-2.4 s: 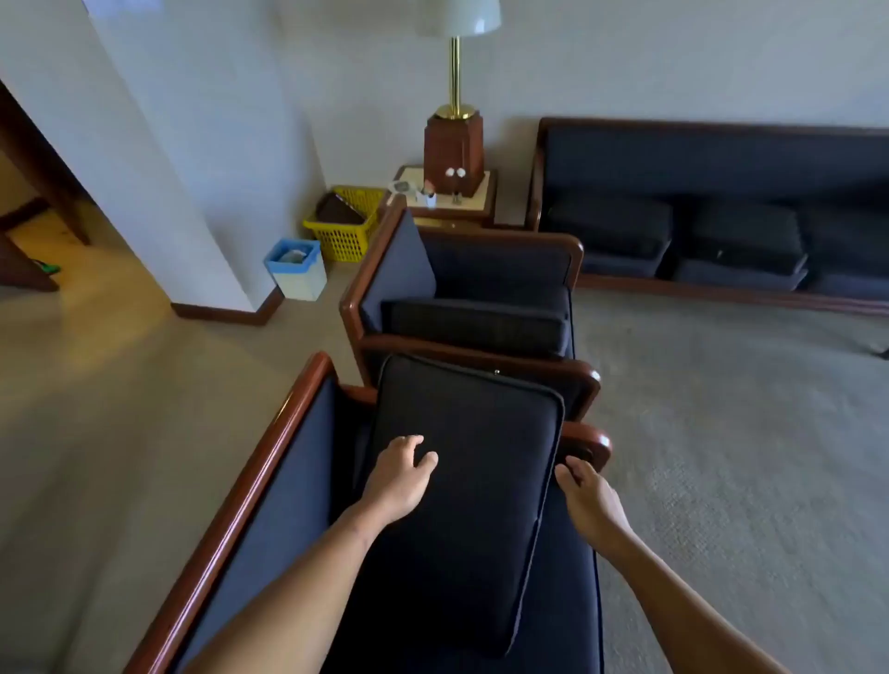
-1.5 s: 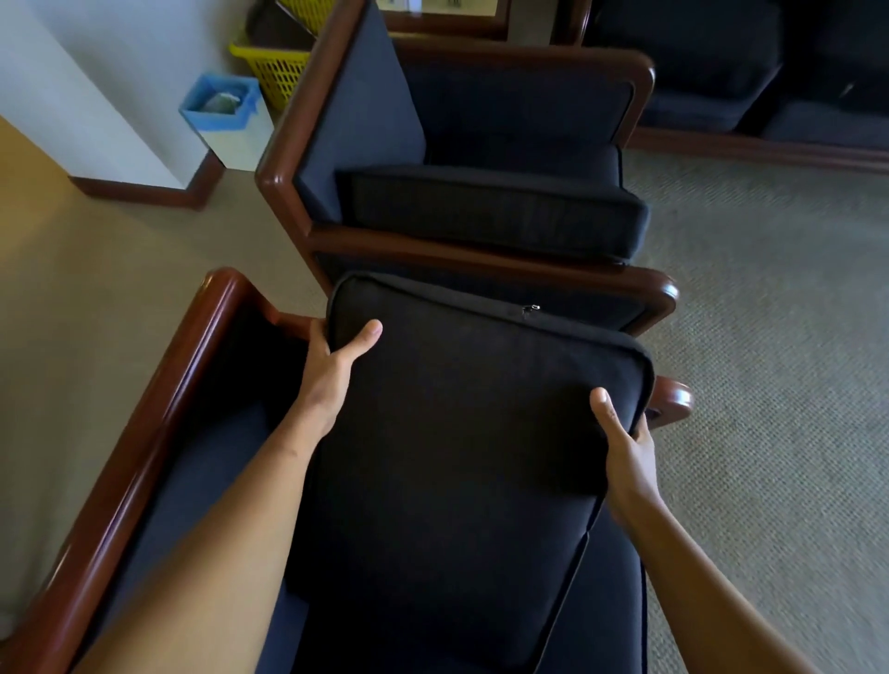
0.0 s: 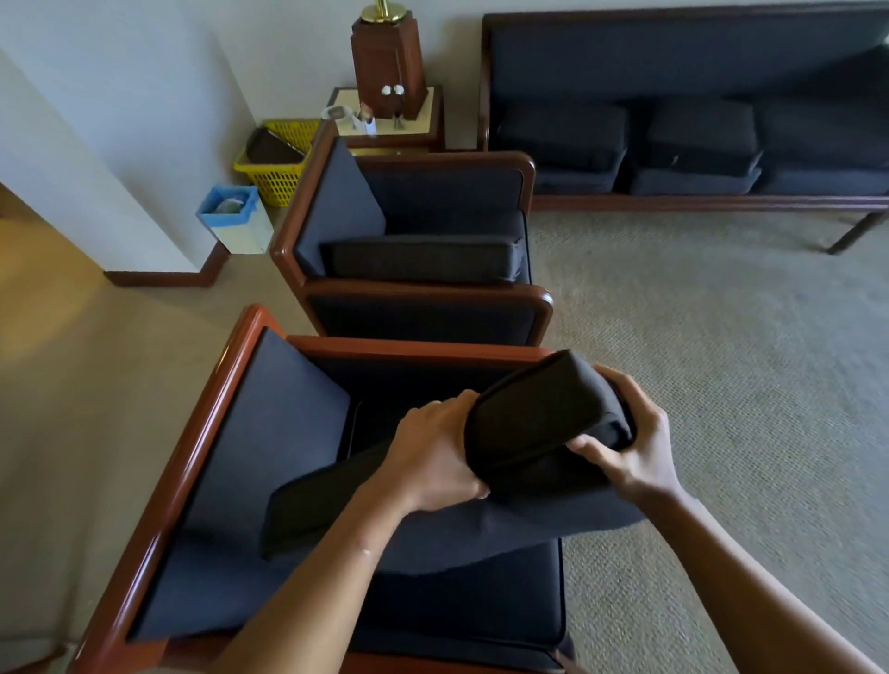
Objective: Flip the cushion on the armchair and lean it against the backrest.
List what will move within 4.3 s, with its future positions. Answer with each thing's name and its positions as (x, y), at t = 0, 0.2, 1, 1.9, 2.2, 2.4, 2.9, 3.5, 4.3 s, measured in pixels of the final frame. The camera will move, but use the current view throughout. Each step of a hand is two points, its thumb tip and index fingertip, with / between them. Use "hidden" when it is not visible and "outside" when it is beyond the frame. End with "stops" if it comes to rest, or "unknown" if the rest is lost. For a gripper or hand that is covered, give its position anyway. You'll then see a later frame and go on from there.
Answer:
dark rectangular cushion: (465, 486) (451, 492) (485, 501) (510, 507) (483, 486) (434, 473) (288, 461) (269, 458) (284, 459)
left hand: (492, 485)/(484, 414) (506, 495)/(511, 436) (345, 485)/(334, 477) (348, 578)/(352, 557) (305, 620)/(314, 626) (264, 661)/(271, 645) outside (109, 618)/(88, 632) (258, 460)/(224, 482)
right hand: (566, 429)/(587, 368) (583, 471)/(597, 413) (611, 459)/(623, 443) (640, 394)/(635, 397) (589, 333)/(583, 337) (517, 294)/(508, 295) (311, 268)/(303, 268) (240, 319)/(238, 317) (308, 338)/(300, 317)

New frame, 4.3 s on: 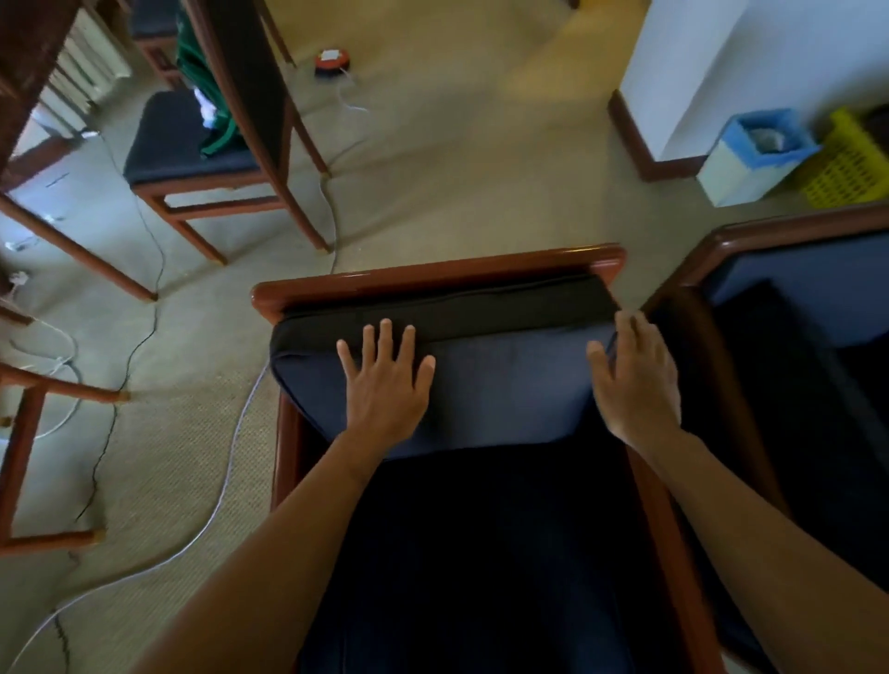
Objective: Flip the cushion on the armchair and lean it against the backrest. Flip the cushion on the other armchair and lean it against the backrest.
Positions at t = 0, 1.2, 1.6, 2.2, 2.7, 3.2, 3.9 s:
dark rectangular cushion: (799, 417) (799, 417) (814, 471) outside outside outside outside
left hand: (427, 357)/(406, 329) outside/(827, 460) outside/(794, 446) outside outside outside outside
right hand: (597, 346)/(625, 320) outside outside outside outside outside outside

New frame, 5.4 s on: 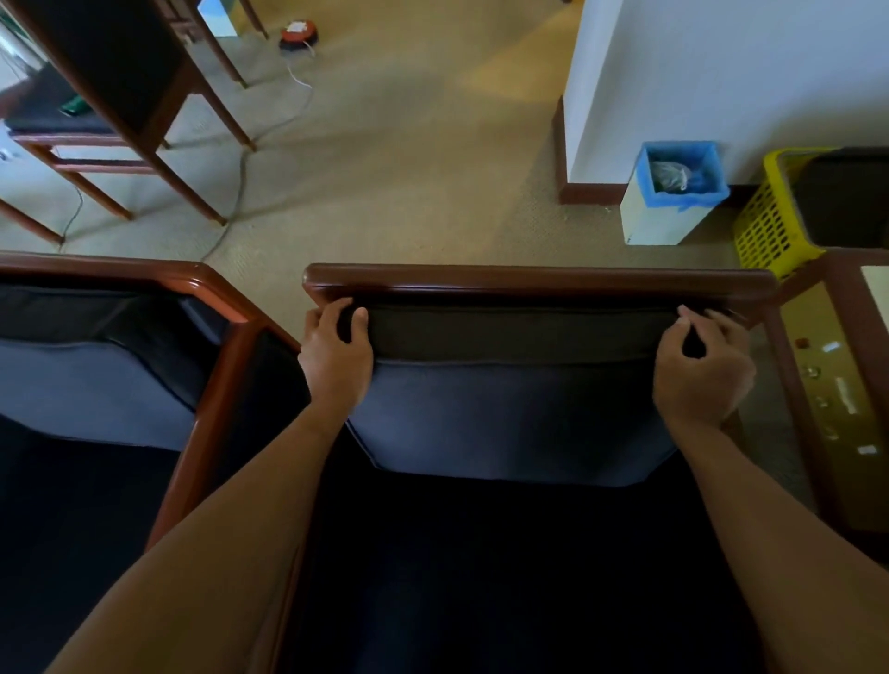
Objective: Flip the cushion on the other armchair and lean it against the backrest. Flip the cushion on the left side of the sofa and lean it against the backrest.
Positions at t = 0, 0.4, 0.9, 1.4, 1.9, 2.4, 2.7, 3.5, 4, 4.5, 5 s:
dark rectangular cushion: (514, 389) (519, 415) (505, 486) (505, 486) hidden hidden hidden hidden hidden hidden hidden
left hand: (360, 309)/(350, 300) (435, 353)/(426, 319) outside unknown
right hand: (692, 321)/(690, 310) (668, 362)/(689, 337) outside unknown

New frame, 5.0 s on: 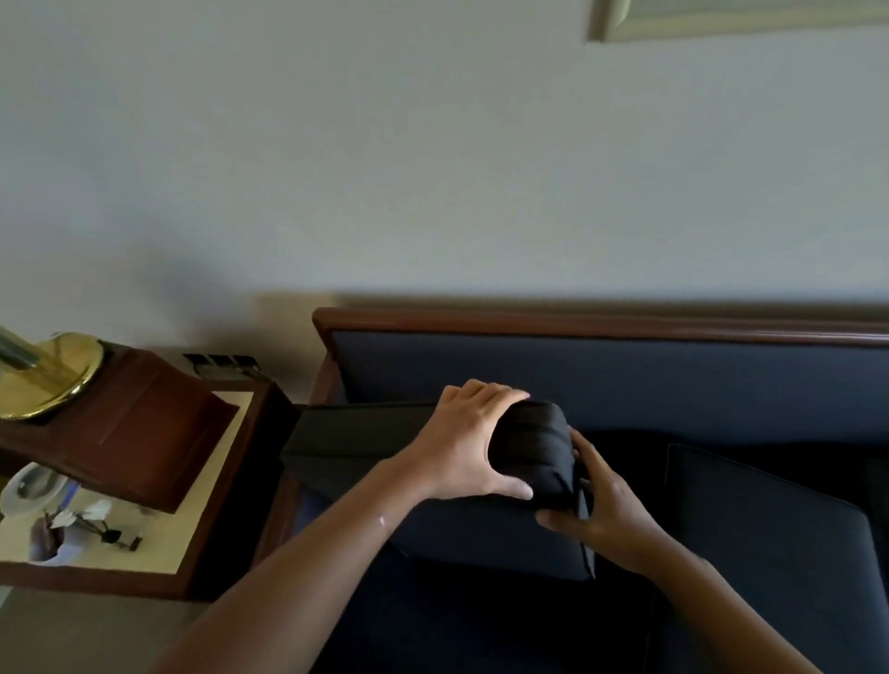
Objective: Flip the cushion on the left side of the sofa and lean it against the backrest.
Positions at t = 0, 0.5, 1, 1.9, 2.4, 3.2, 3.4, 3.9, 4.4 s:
dark rectangular cushion: (444, 479) (504, 474) (527, 484) (516, 500) (517, 500) (463, 398) (450, 382) (455, 396) (439, 389)
left hand: (532, 492)/(529, 391) (437, 492)/(439, 396) (440, 483)/(414, 435) (560, 487)/(541, 444) (401, 449)/(373, 439) (329, 335)/(319, 334) (334, 319)/(327, 318) (342, 328)/(329, 323) (432, 371)/(421, 355)
right hand: (539, 527)/(561, 426) (537, 502)/(564, 391) (521, 495)/(541, 419) (683, 473)/(688, 450) (668, 474)/(678, 452) (592, 350)/(593, 347) (569, 339)/(569, 344) (554, 339)/(563, 351) (575, 374)/(593, 373)

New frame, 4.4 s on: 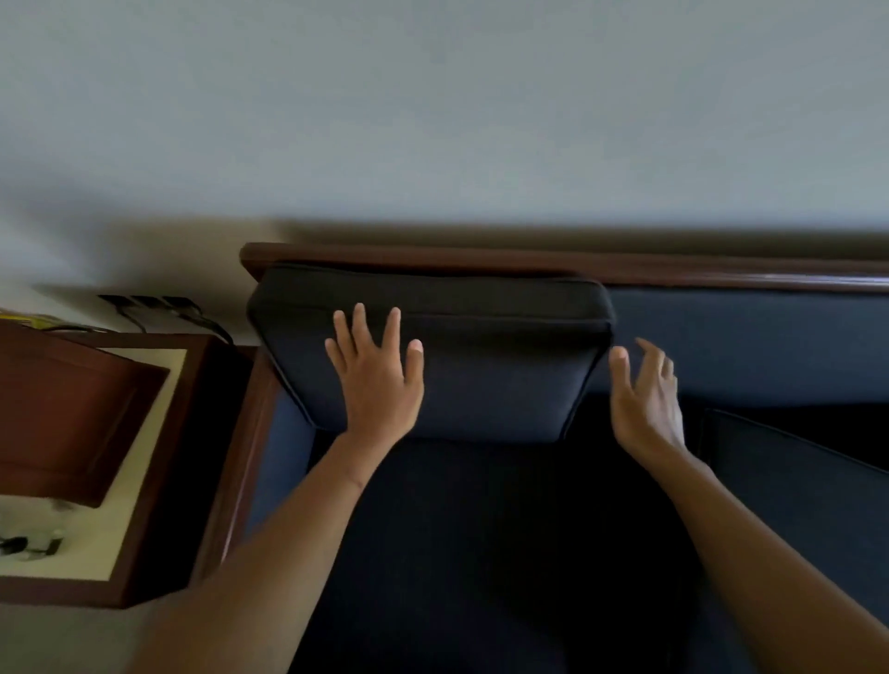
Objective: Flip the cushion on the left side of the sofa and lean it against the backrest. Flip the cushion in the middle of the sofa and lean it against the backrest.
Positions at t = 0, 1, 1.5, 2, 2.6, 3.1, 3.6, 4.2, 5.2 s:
dark rectangular cushion: (806, 528) (784, 609) (773, 598) (788, 608) (783, 535) (757, 550) (697, 561) (648, 520) (749, 375)
left hand: (413, 345)/(397, 317) (708, 632)/(649, 606) (690, 620)/(642, 605) outside/(736, 629) outside outside/(673, 656) (567, 596)/(500, 540) (548, 552)/(497, 526) (730, 323)/(722, 336)
right hand: (619, 349)/(638, 342) outside outside outside (883, 673)/(826, 594) outside/(756, 592) outside/(736, 572) outside outside

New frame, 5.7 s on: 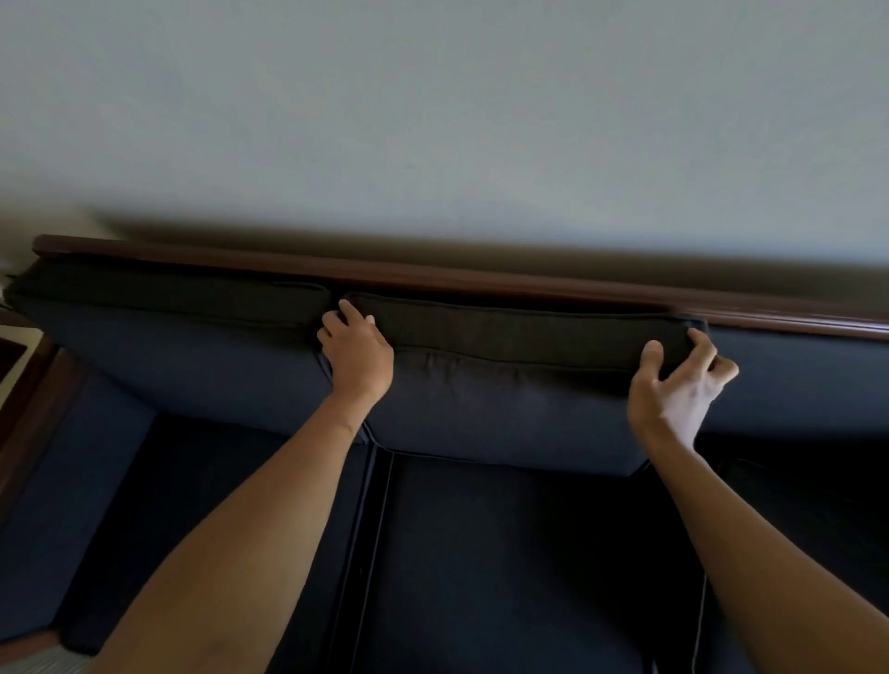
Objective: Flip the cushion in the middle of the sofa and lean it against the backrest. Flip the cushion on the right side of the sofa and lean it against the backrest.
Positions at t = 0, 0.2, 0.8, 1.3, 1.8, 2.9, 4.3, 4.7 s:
dark rectangular cushion: (514, 382) (516, 386) (476, 369) stops
dark rectangular cushion: (820, 549) (820, 549) (820, 549) (820, 549) (855, 652) outside outside outside
left hand: (368, 320)/(341, 307) (381, 325)/(359, 323) (539, 423)/(530, 395) (784, 584)/(751, 560) (791, 538)/(698, 507) outside/(722, 613) outside outside
right hand: (655, 346)/(687, 337) (651, 351)/(682, 343) (770, 502)/(807, 479) outside outside outside outside outside

